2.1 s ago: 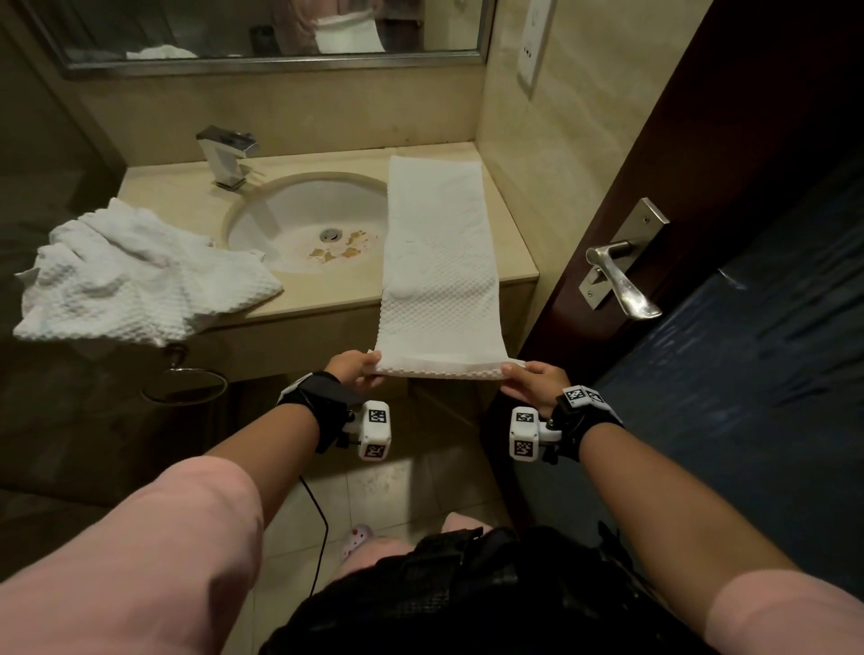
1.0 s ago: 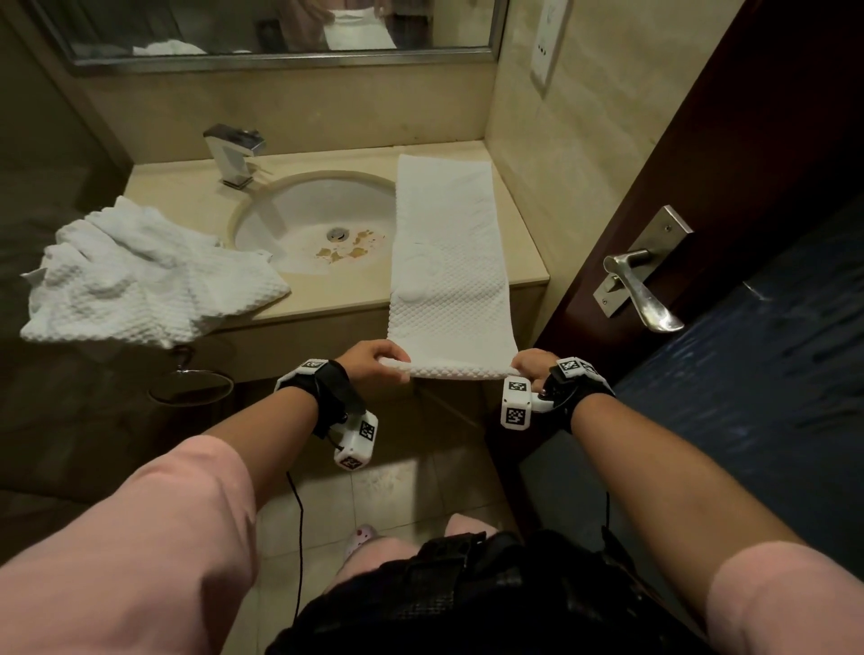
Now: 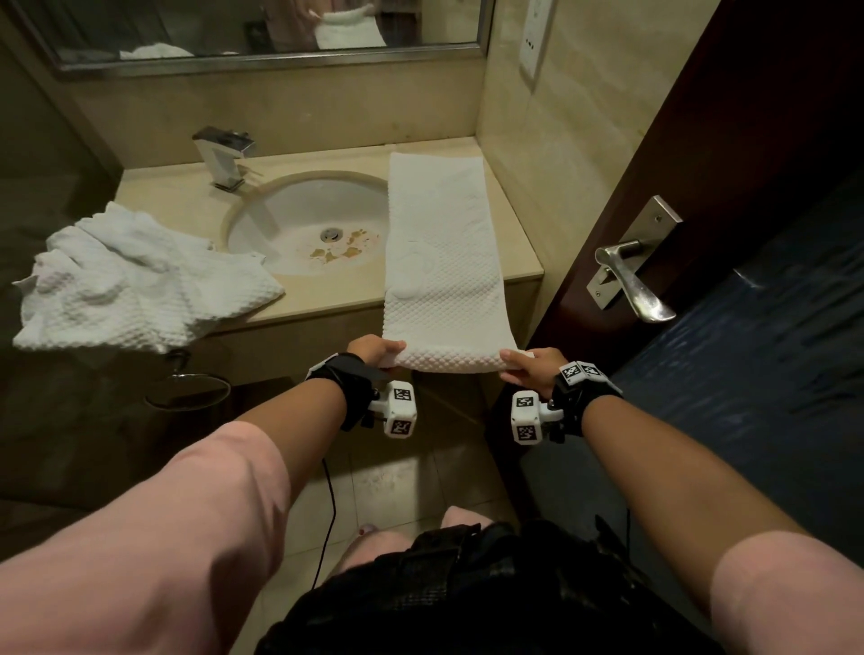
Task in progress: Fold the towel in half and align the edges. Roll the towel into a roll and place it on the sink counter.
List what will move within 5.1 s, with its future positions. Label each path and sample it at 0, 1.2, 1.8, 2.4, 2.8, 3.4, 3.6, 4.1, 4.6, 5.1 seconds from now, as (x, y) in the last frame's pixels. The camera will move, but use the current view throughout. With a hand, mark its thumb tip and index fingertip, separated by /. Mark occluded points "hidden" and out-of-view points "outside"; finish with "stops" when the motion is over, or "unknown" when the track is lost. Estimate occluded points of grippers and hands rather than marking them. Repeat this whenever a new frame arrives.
white textured towel: (443, 261) (448, 256) (437, 250) (439, 248) (441, 247) (441, 240) (442, 240) (441, 235) stops
left hand: (406, 346)/(400, 351) (415, 342)/(411, 344) (410, 325)/(410, 336) (397, 337)/(392, 342) (416, 326)/(396, 338) (455, 347)/(444, 323) (458, 348)/(443, 329) (464, 341)/(443, 317) (443, 338)/(438, 332) (456, 322)/(448, 308)
right hand: (501, 353)/(505, 363) (509, 344)/(506, 343) (494, 348)/(501, 348) (480, 330)/(496, 343) (487, 327)/(500, 340) (497, 315)/(501, 331) (496, 317)/(512, 333) (474, 340)/(467, 308) (464, 335)/(467, 310) (468, 324)/(462, 297)

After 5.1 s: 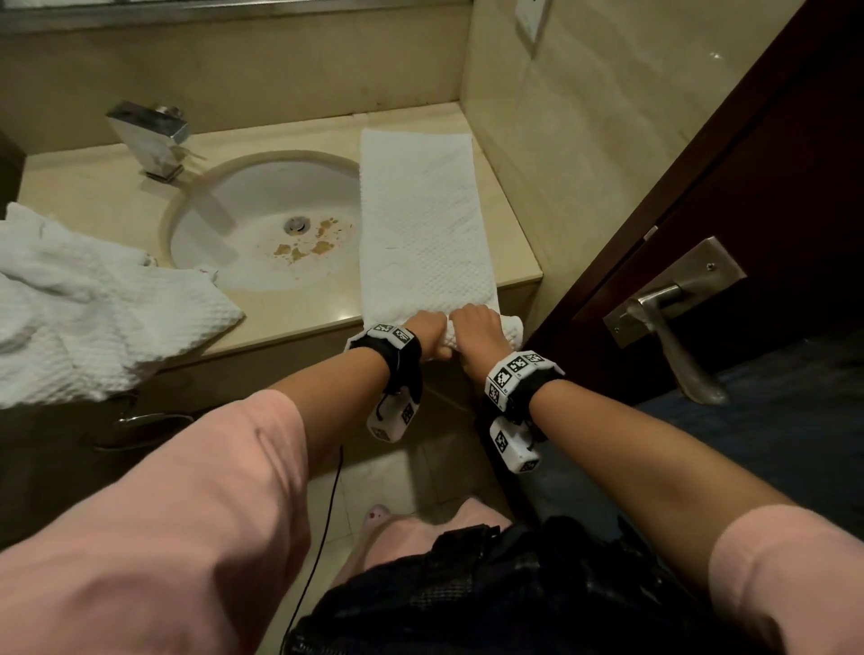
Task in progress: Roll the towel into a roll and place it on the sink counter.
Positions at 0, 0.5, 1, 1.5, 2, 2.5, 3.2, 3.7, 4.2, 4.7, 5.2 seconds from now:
left hand: (449, 351)/(439, 332) (445, 334)/(440, 317) (451, 333)/(445, 323) (443, 340)/(438, 330) (440, 322)/(440, 307) (438, 322)/(439, 307) (440, 331)/(435, 311) (447, 332)/(437, 310) (441, 343)/(429, 305) (452, 352)/(433, 297) (426, 340)/(425, 308)
right hand: (462, 350)/(454, 319) (451, 338)/(453, 318) (463, 338)/(461, 314) (455, 349)/(459, 322) (456, 340)/(459, 330) (457, 316)/(458, 313) (460, 317)/(456, 307) (471, 345)/(466, 323) (457, 333)/(456, 306) (459, 344)/(458, 321) (461, 334)/(461, 307)

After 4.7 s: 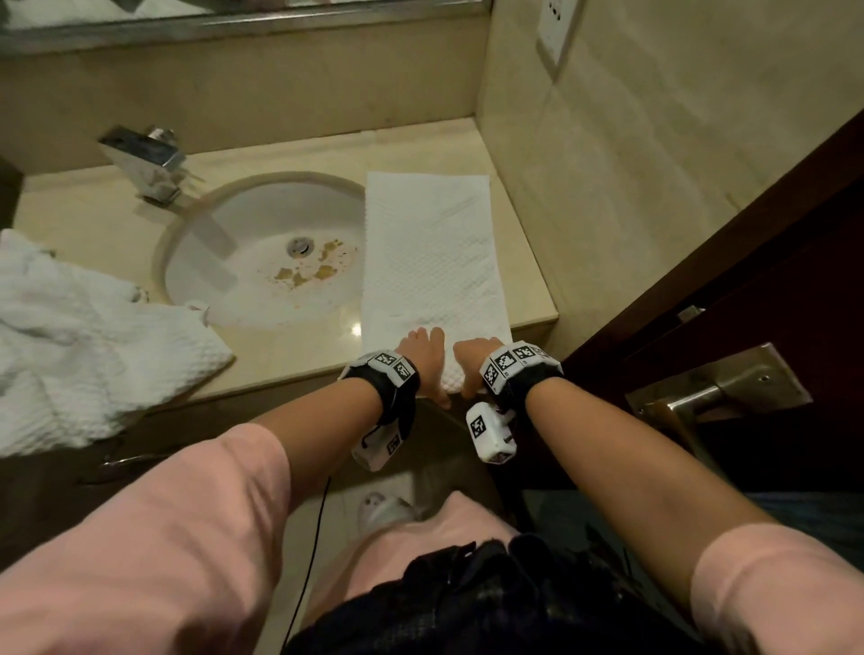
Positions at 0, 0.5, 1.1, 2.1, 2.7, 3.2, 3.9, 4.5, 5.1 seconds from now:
white textured towel: (432, 281) (429, 280) (427, 277) (428, 275) (431, 273) (430, 267) (428, 266) stops
left hand: (454, 407)/(436, 342) (427, 391)/(427, 354) (434, 386)/(432, 340) (437, 374)/(426, 335) (440, 363)/(431, 333) (425, 346)/(430, 311) (430, 349)/(426, 309) (425, 341)/(420, 304) (419, 332)/(418, 298)
right hand: (462, 398)/(462, 370) (465, 385)/(466, 353) (456, 367)/(455, 347) (443, 369)/(448, 326) (445, 356)/(449, 320) (456, 359)/(452, 335) (446, 314)/(444, 303) (454, 329)/(449, 298) (458, 331)/(447, 294)

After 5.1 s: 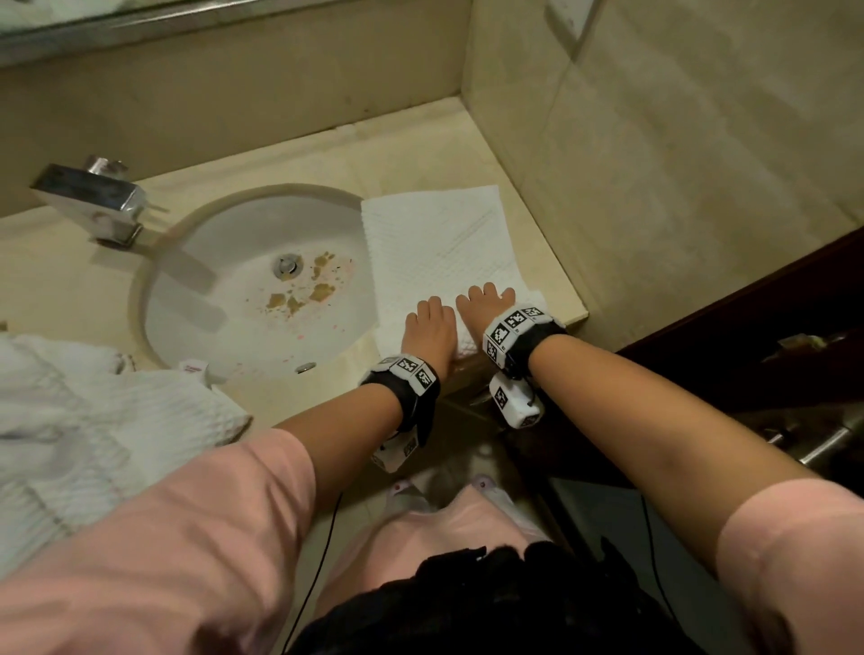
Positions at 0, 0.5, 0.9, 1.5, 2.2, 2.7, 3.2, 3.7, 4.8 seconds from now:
white textured towel: (444, 275) (456, 275) (459, 272) (454, 261) (452, 251) (455, 253) (453, 250) (452, 242) (470, 259)
left hand: (447, 356)/(441, 319) (460, 352)/(453, 315) (465, 347)/(451, 312) (460, 342)/(454, 295) (460, 331)/(449, 277) (458, 305)/(445, 269) (464, 295)/(449, 256) (461, 308)/(446, 255) (461, 286)/(463, 241)
right hand: (490, 350)/(470, 309) (498, 349)/(484, 306) (491, 328)/(478, 298) (482, 337)/(476, 295) (487, 317)/(474, 269) (486, 309)/(475, 267) (474, 297)/(466, 253) (473, 293)/(460, 256) (487, 300)/(481, 252)

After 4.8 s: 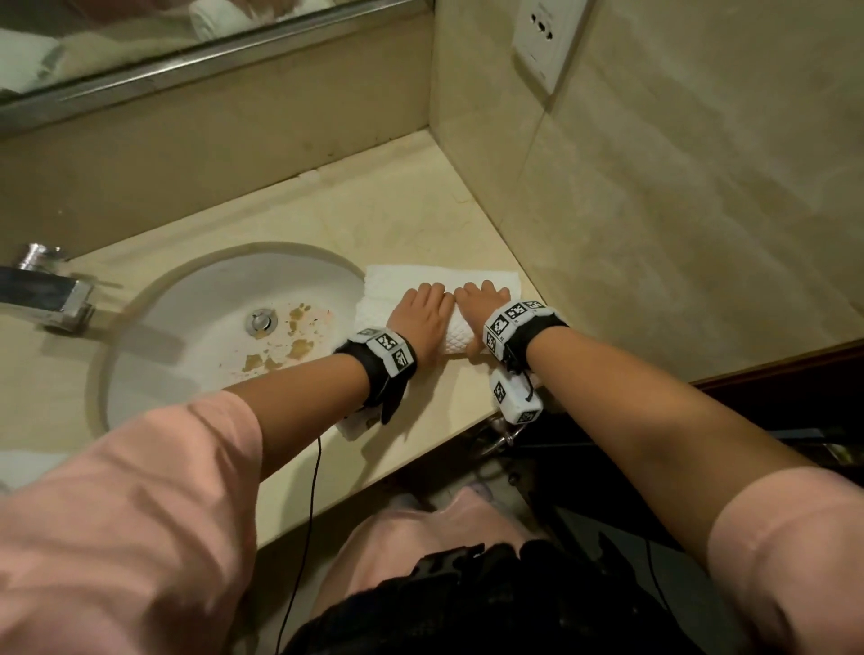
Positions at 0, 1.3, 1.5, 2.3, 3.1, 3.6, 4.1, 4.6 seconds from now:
white textured towel: (454, 316) (445, 294) (449, 294) (440, 268) (432, 270) (439, 267) stops
left hand: (447, 346)/(445, 298) (461, 323)/(447, 275) (449, 327)/(446, 275) (444, 286)/(441, 238) (413, 245)/(398, 243) (406, 237)/(369, 268) (414, 251)/(400, 277) (400, 249)/(406, 265)
right hand: (476, 360)/(465, 306) (471, 312)/(465, 270) (464, 304)/(464, 267) (472, 290)/(463, 246) (472, 297)/(482, 244) (473, 270)/(505, 236) (484, 244)/(502, 274) (486, 237)/(490, 258)

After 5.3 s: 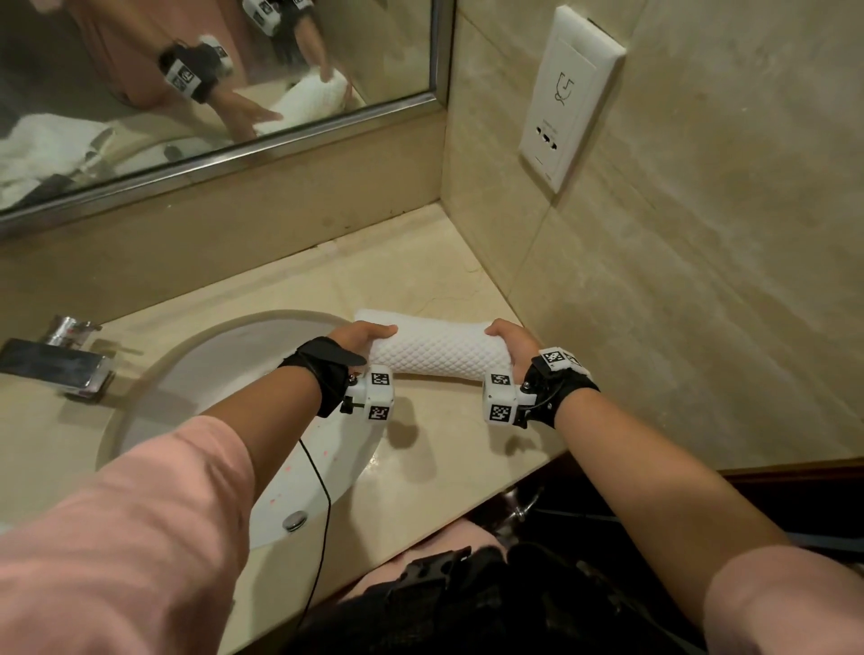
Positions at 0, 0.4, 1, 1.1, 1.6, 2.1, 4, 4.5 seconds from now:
white textured towel: (435, 347) (434, 347) (433, 346) (433, 345) (431, 348) (262, 395) outside outside
left hand: (401, 330)/(399, 343) (400, 331)/(368, 319) (396, 329)/(361, 319) (394, 328)/(362, 319) (393, 331)/(354, 323) (192, 385)/(173, 373) outside outside
right hand: (480, 341)/(492, 340) (483, 331)/(482, 324) (482, 321)/(497, 328) (478, 318)/(496, 327) (479, 319)/(498, 329) (322, 357)/(341, 362) outside/(40, 428) unknown

